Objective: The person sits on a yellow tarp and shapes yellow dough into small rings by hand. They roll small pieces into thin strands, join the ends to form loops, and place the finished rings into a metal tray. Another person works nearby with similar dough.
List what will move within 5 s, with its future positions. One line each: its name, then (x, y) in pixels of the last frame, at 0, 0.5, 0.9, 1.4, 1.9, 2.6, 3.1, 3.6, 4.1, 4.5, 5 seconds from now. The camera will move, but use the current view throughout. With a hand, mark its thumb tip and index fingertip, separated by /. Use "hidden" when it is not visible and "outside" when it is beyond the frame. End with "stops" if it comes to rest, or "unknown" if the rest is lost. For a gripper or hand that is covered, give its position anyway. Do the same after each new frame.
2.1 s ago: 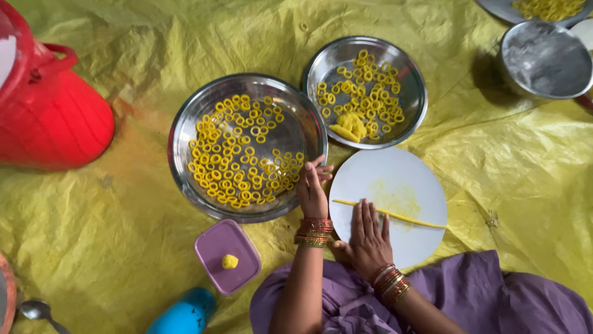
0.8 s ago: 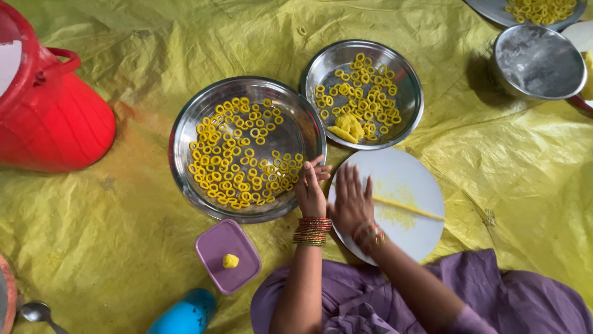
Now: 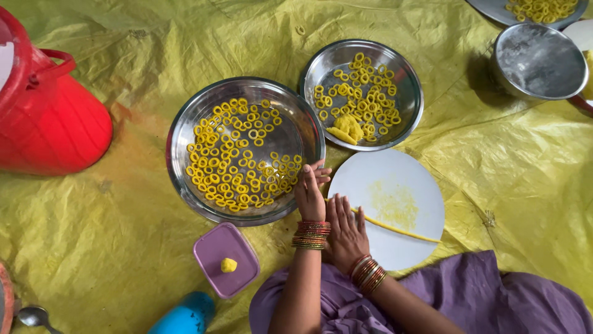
long yellow dough strand: (383, 225) (389, 201) (390, 189) (389, 209) (389, 202) (390, 203) (392, 188) (396, 187) (395, 202) (392, 192) (399, 184)
right hand: (322, 237)/(335, 196) (330, 212)/(358, 178) (336, 178)/(367, 150) (338, 228)/(362, 192) (345, 230)/(374, 195) (346, 232)/(376, 196) (353, 193)/(384, 166) (360, 183)/(390, 158) (357, 225)/(386, 192) (358, 204)/(388, 175) (369, 183)/(399, 159)

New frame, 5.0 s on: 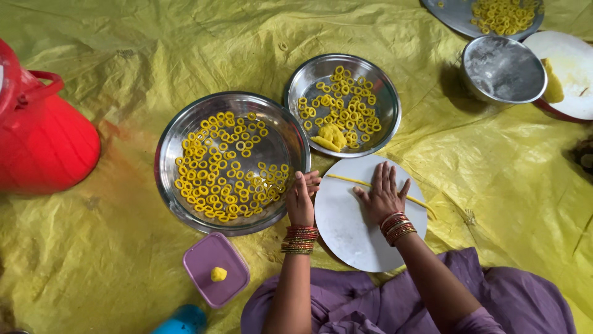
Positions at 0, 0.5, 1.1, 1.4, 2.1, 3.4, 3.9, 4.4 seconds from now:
long yellow dough strand: (382, 188) (379, 200) (377, 211) (380, 202) (378, 199) (377, 204) (381, 202) (377, 223)
left hand: (298, 173)/(316, 173) (298, 173)/(316, 172) (297, 172)/(316, 172) (297, 172)/(316, 172) (296, 173)/(314, 173) (295, 175)/(314, 174) (299, 175)/(315, 176) (331, 192)/(325, 186)
right hand: (354, 188)/(381, 164) (353, 217)/(380, 187) (360, 245)/(381, 211) (361, 225)/(385, 193) (362, 216)/(388, 187) (324, 219)/(350, 185) (325, 204)/(354, 173) (344, 267)/(349, 228)

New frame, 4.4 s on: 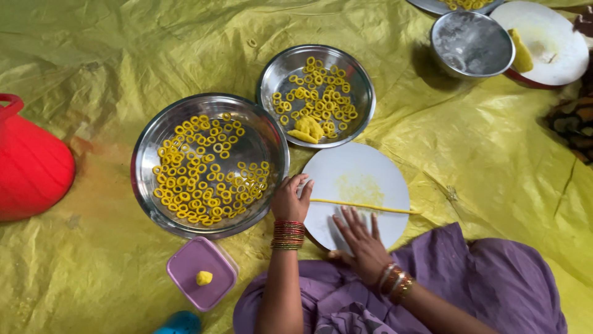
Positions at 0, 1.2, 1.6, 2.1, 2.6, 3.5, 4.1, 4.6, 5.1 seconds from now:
long yellow dough strand: (362, 206) (369, 202) (364, 208) (369, 211) (370, 211) (379, 208) (375, 208) (373, 209) (356, 212)
small yellow dough ring: hidden hidden hidden hidden hidden (318, 213) (332, 220) (325, 220) (347, 102)
left hand: (313, 181)/(307, 176) (315, 227)/(317, 218) (317, 216)/(315, 208) (337, 222)/(333, 207) (341, 226)/(340, 211) (322, 219)/(307, 202) (328, 224)/(316, 206) (318, 219)/(312, 207) (329, 222)/(331, 207)
right hand: (335, 253)/(336, 214) (346, 230)/(342, 212) (349, 227)/(344, 218) (349, 230)/(342, 219) (348, 227)/(345, 220) (354, 218)/(354, 213) (351, 216)/(343, 209) (336, 216)/(330, 217) (355, 112)/(345, 103)

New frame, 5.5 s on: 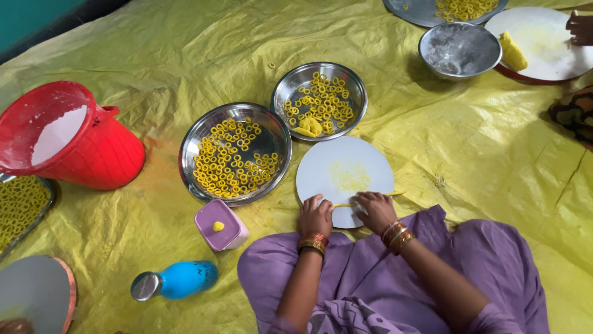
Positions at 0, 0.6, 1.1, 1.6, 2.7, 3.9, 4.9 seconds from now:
small yellow dough ring: hidden hidden hidden hidden (331, 205) (331, 149) hidden
left hand: (332, 209)/(330, 207) (317, 204)/(317, 200) (325, 203)/(324, 196) (330, 208)/(333, 194) (333, 209)/(322, 193) (327, 204)/(321, 193) (328, 203)/(328, 201)
right hand: (355, 212)/(352, 197) (342, 207)/(342, 199) (340, 212)/(338, 205) (339, 208)/(338, 206) (354, 199)/(354, 192) (336, 151)/(330, 151) (387, 199)/(385, 196)

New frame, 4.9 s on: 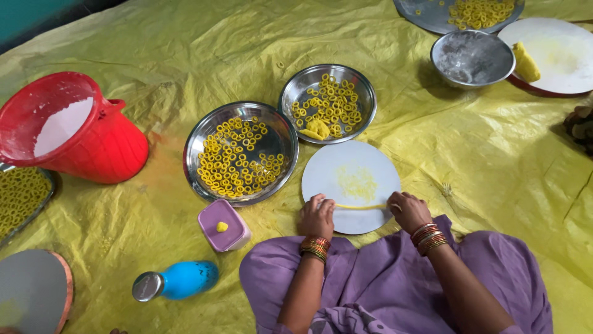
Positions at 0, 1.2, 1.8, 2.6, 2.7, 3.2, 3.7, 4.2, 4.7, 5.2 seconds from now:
long yellow dough strand: (362, 207) (348, 190) (350, 193) (353, 180) (353, 180) (357, 180) (359, 189) (360, 197) (359, 187) (359, 193)
left hand: (333, 206)/(333, 203) (300, 206)/(299, 194) (301, 204)/(297, 190) (299, 206)/(294, 190) (298, 207)/(294, 190) (298, 207)/(294, 190) (300, 207)/(296, 192) stops
right hand: (392, 204)/(389, 201) (315, 222)/(326, 189) (320, 225)/(335, 191) (322, 193)/(341, 164) (323, 196)/(342, 167) (329, 187)/(349, 162) (333, 211)/(354, 182) (343, 228)/(357, 198) (312, 208)/(323, 178) (311, 216)/(322, 186)

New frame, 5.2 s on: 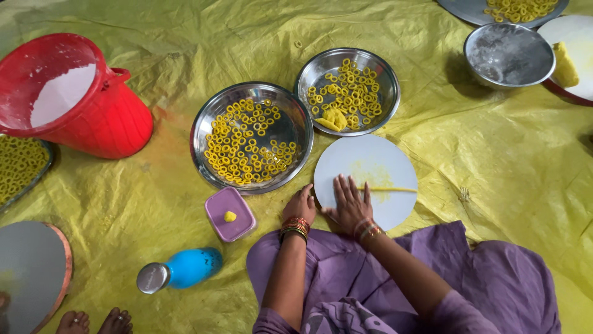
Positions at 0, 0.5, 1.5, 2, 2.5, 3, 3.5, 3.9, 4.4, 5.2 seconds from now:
long yellow dough strand: (375, 188) (376, 191) (359, 205) (359, 183) (358, 180) (357, 172) (358, 174) (362, 183) (364, 185) (364, 179)
left hand: (311, 198)/(309, 183) (312, 197)/(311, 181) (331, 201)/(330, 200) (325, 196)/(325, 195) (312, 192)/(310, 178) stops
right hand: (322, 207)/(337, 177) (324, 214)/(337, 183) (388, 214)/(389, 202) (350, 206)/(355, 181) (324, 211)/(335, 178) (321, 198)/(336, 164) (324, 194)/(343, 163) (334, 218)/(350, 183) (339, 217)/(356, 185) (327, 207)/(337, 177)

